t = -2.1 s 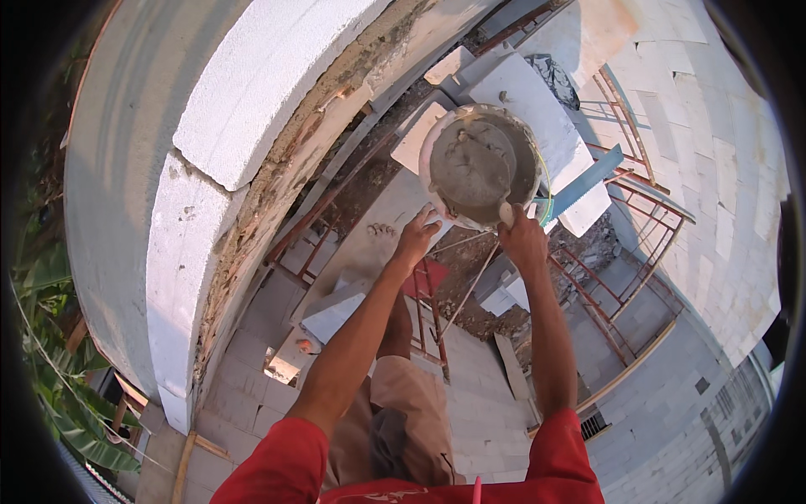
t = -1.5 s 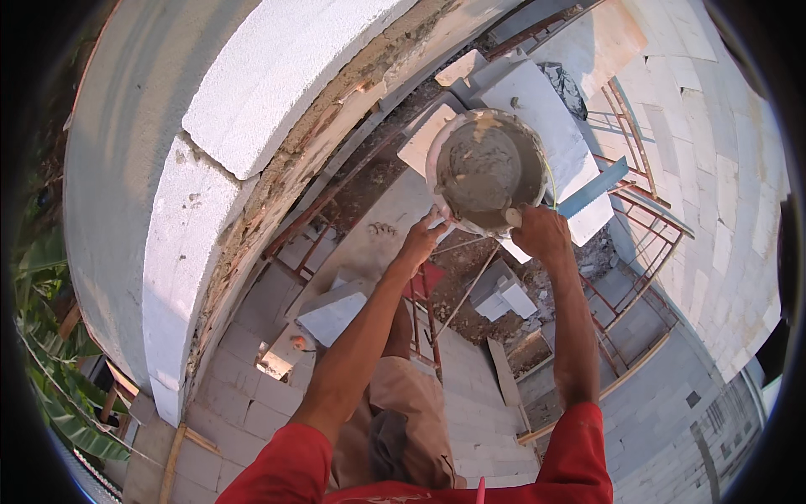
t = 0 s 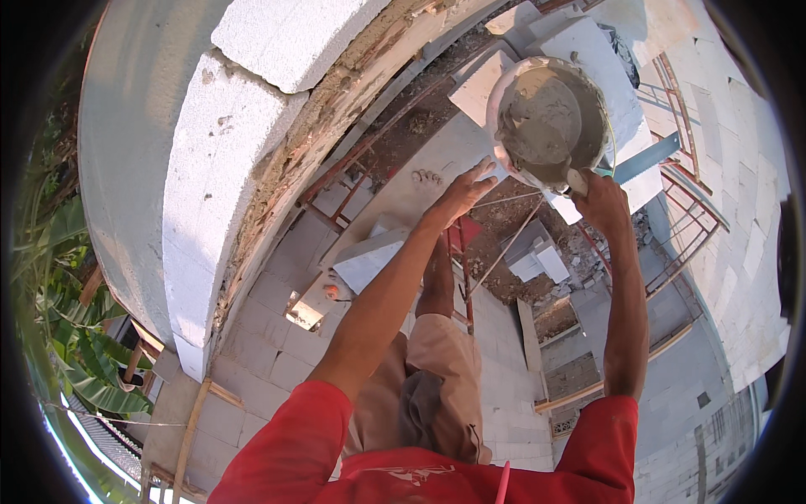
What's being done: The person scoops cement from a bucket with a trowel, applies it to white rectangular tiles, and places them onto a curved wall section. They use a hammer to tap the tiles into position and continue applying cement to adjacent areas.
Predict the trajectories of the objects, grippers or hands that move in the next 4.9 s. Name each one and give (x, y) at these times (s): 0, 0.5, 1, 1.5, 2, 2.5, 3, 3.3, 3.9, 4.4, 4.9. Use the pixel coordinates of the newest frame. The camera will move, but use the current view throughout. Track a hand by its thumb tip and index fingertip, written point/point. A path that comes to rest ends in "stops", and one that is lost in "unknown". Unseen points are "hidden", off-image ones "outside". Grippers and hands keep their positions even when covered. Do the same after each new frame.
trowel with wooden handle: (563, 169) (559, 173) (560, 170) (560, 170) (560, 170) (560, 170) (560, 170) (560, 170) (569, 164) (552, 173) (610, 126)
long white rectangular block: (373, 260) (373, 260) (380, 256) (374, 262) (376, 206) (460, 158) (482, 171) stops
left hand: (496, 178)/(487, 160) (346, 237)/(348, 232) (339, 278)/(336, 278) (326, 264)/(332, 267) (325, 205)/(321, 202) (445, 160)/(434, 146) (441, 218)/(437, 208) (479, 191)/(476, 179) (511, 204)/(505, 187) (523, 205)/(516, 179) (544, 213)/(548, 185)
right hand: (579, 192)/(581, 176) (572, 200)/(587, 178) (407, 244)/(415, 219) (394, 266)/(387, 243) (431, 250)/(437, 214) (496, 207)/(519, 186) (499, 227)/(515, 209) (592, 204)/(608, 196) (592, 218)/(600, 192) (568, 231)/(580, 205) (620, 155)/(632, 160)

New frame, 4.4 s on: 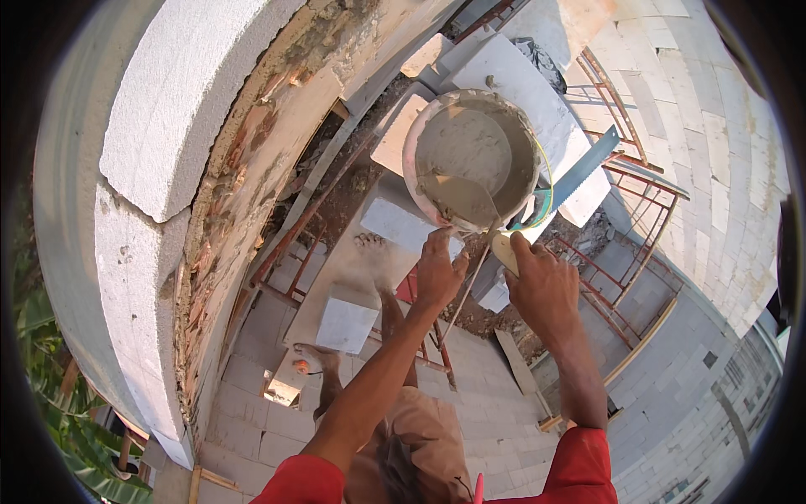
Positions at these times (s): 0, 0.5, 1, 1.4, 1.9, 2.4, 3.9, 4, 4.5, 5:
trowel with wooden handle: (482, 214) (535, 145) (505, 194) (542, 220) (595, 260) (485, 255) (485, 218) (478, 214) (482, 206) (461, 171)
left hand: (463, 252)/(451, 226) (487, 254)/(485, 224) (490, 258)/(493, 225) (506, 259)/(508, 225) (454, 185)/(432, 177) (423, 177)/(410, 180) (424, 193)/(418, 194) stops
right hand: (512, 269)/(519, 240) (552, 173)/(567, 175) (541, 237)/(540, 217) (554, 293)/(580, 256) (585, 351)/(583, 327) (480, 291)/(496, 288) (514, 225)/(525, 233) (504, 216)/(512, 232) (499, 201)/(516, 220) (474, 158)/(474, 178)

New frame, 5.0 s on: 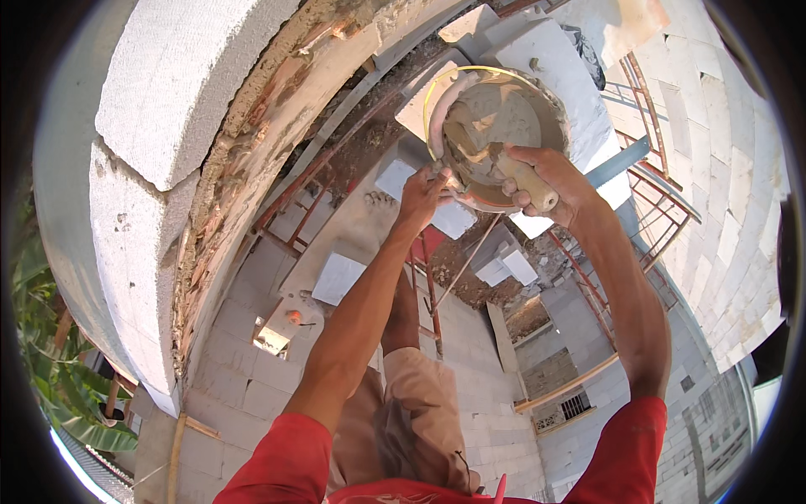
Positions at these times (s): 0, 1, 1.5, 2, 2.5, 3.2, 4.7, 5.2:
trowel with wooden handle: (491, 154) (514, 273) (512, 223) (458, 225) (447, 223) (402, 221) (460, 233) (499, 261)
left hand: (449, 166)/(444, 163) (473, 197)/(462, 185) (460, 236)/(458, 224) (481, 296)/(485, 286) (483, 296)/(478, 289) (444, 282)/(448, 259) (454, 300)/(445, 286) (458, 312)/(449, 291)
right hand: (508, 144)/(503, 164) (497, 315)/(514, 303) (506, 292)/(542, 273) (472, 295)/(494, 264) (470, 297)/(489, 262) (527, 266)/(526, 246) (469, 299)/(460, 286) (454, 301)/(457, 291)

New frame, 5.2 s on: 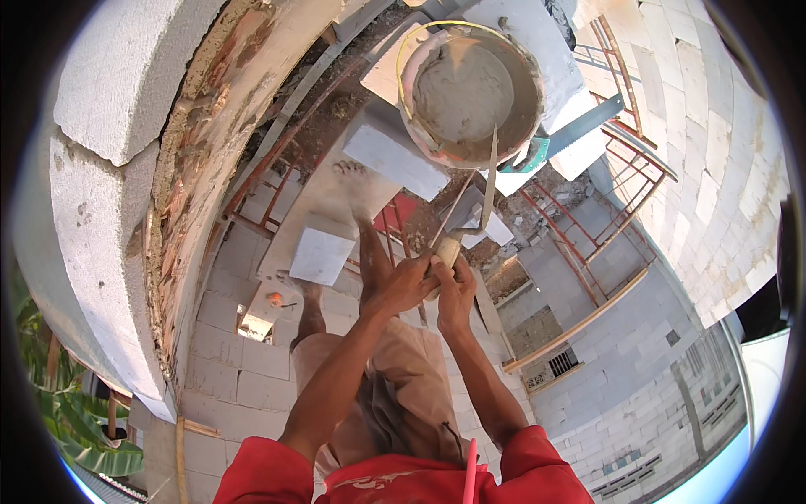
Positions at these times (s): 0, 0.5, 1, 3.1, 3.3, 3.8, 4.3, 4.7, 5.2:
trowel with wooden handle: (479, 217) (443, 200) (424, 189) (525, 195) (538, 170) (498, 127) (485, 103) (484, 129) (479, 130)
left hand: (442, 272)/(430, 252) (432, 263)/(418, 235) (419, 252)/(406, 225) (425, 137)/(413, 131) (423, 132)/(411, 129) (427, 127)/(413, 133) (440, 133)/(422, 133) (435, 132)/(418, 135) (433, 132)/(421, 136)
right hand: (437, 261)/(438, 251) (422, 266)/(430, 245) (475, 284)/(485, 271) (558, 235)/(565, 227) (570, 224)/(577, 210) (528, 160)/(541, 155) (513, 138)/(517, 121) (512, 153)/(513, 134) (510, 160)/(512, 139)

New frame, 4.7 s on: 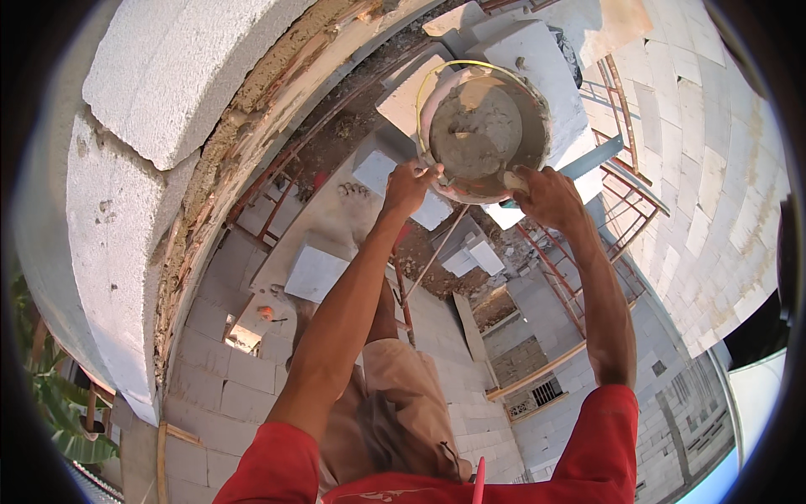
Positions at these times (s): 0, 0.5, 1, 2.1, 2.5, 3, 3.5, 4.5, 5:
cement bucket with yellow handle: (485, 134) (482, 133) (484, 134) (342, 269) (275, 374) (254, 419) (250, 444) (272, 422) (266, 413)
trowel with wooden handle: (494, 168) (489, 168) (492, 191) (419, 250) (287, 353) (305, 383) (227, 440) (237, 438) (276, 417)
left hand: (446, 166)/(429, 166) (445, 166)/(432, 168) (453, 170)/(439, 168) (333, 320)/(327, 310) (273, 401)/(259, 387) (276, 431)/(269, 422) (290, 441)/(286, 436) (306, 425)/(310, 415) (296, 413)/(305, 400)
right hand: (519, 192)/(520, 174) (516, 199)/(519, 179) (516, 210)/(521, 187) (459, 298)/(461, 269) (352, 377)/(338, 344) (373, 421)/(357, 389) (260, 457)/(236, 442) (232, 443)/(222, 438) (274, 424)/(267, 411)

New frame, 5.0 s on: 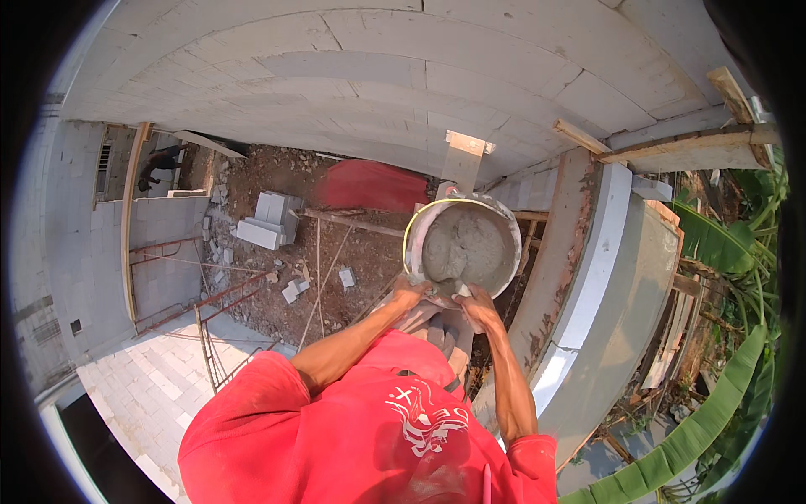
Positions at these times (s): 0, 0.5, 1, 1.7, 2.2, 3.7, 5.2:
cement bucket with yellow handle: (463, 247) (478, 251) (484, 249) (478, 248) (470, 241) (471, 229) (469, 229)
trowel with wooden handle: (455, 280) (487, 278) (497, 274) (551, 274) (619, 218) (580, 281) (583, 279)
left hand: (433, 285)/(423, 280) (441, 277)/(430, 272) (452, 272)/(444, 267) (437, 265)/(435, 263) (428, 256)/(428, 255) (427, 245)/(427, 243) (426, 242)/(425, 238)
right hand: (459, 298)/(464, 295) (480, 315)/(483, 310) (489, 311)/(490, 305) (549, 303)/(545, 294) (599, 242)/(612, 240) (575, 288)/(562, 291) (569, 308)/(565, 303)

